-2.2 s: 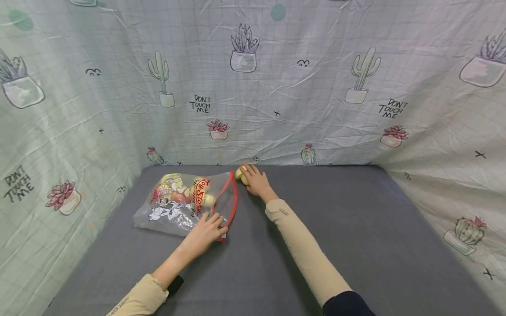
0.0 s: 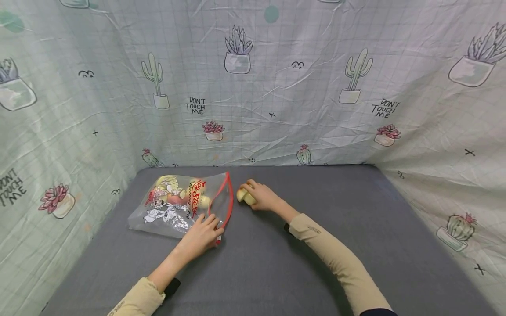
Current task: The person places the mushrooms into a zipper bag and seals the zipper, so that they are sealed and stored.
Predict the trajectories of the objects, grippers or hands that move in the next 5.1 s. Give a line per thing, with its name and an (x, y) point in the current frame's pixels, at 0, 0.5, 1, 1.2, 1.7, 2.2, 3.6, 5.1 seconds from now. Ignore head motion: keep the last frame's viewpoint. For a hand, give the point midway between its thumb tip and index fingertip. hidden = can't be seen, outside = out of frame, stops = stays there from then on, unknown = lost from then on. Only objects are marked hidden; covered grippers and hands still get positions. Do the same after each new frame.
pale yellow toy mushroom: (246, 197) (243, 198) (236, 201) (232, 203) (225, 205) (220, 204) (220, 203) (209, 198)
right hand: (244, 197) (241, 200) (234, 202) (231, 203) (223, 205) (219, 204) (221, 216) (215, 213)

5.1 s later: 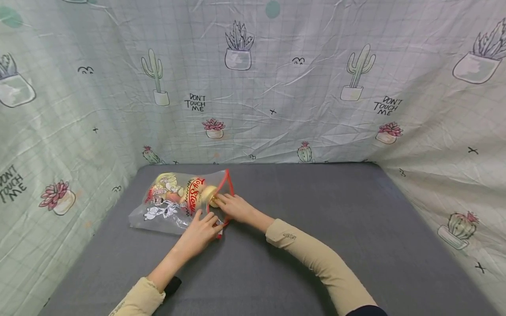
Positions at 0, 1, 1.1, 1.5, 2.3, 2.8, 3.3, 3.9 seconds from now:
right hand: (215, 210) (217, 210) (216, 210) (215, 208) (213, 211) (218, 213) (224, 209) (226, 213)

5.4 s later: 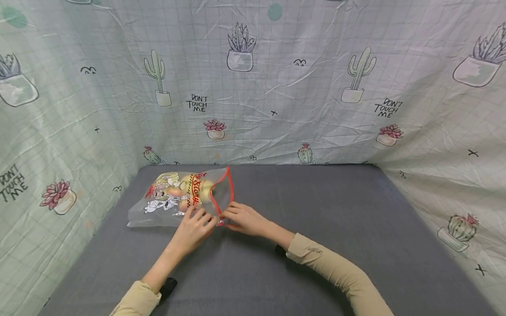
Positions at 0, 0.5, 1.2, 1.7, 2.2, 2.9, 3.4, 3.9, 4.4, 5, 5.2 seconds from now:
right hand: (220, 225) (218, 225) (218, 224) (216, 222) (216, 219) (217, 221) (216, 220) (216, 218) (216, 216) stops

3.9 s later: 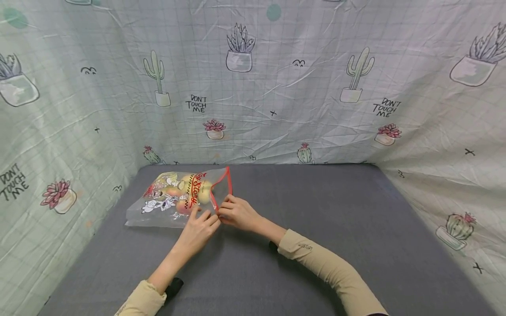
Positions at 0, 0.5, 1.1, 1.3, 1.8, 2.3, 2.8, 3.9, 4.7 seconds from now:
left hand: (212, 223) (211, 225) (209, 228) (208, 228) (205, 231) (204, 231) (201, 233) (195, 240) (191, 243)
right hand: (216, 218) (215, 215) (214, 214) (215, 214) (214, 211) (215, 209) (216, 207) (220, 205) (220, 203)

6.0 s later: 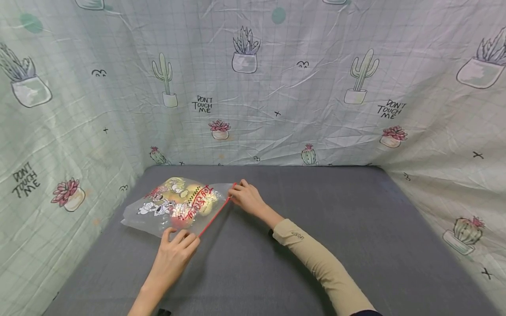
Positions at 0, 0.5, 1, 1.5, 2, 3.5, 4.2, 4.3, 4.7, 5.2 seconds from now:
pale yellow toy mushroom: (205, 204) (205, 204) (205, 204) (205, 204) (205, 204) (205, 204) (205, 204) (205, 204) (215, 197) (212, 183)
clear printed bag with red zipper: (177, 207) (178, 207) (178, 206) (176, 207) (177, 210) (178, 212) (183, 213) (184, 213) (185, 210) (187, 203)
right hand: (228, 199) (229, 197) (229, 195) (230, 195) (231, 196) (235, 192) (232, 195) (233, 196) (242, 197) (257, 196)

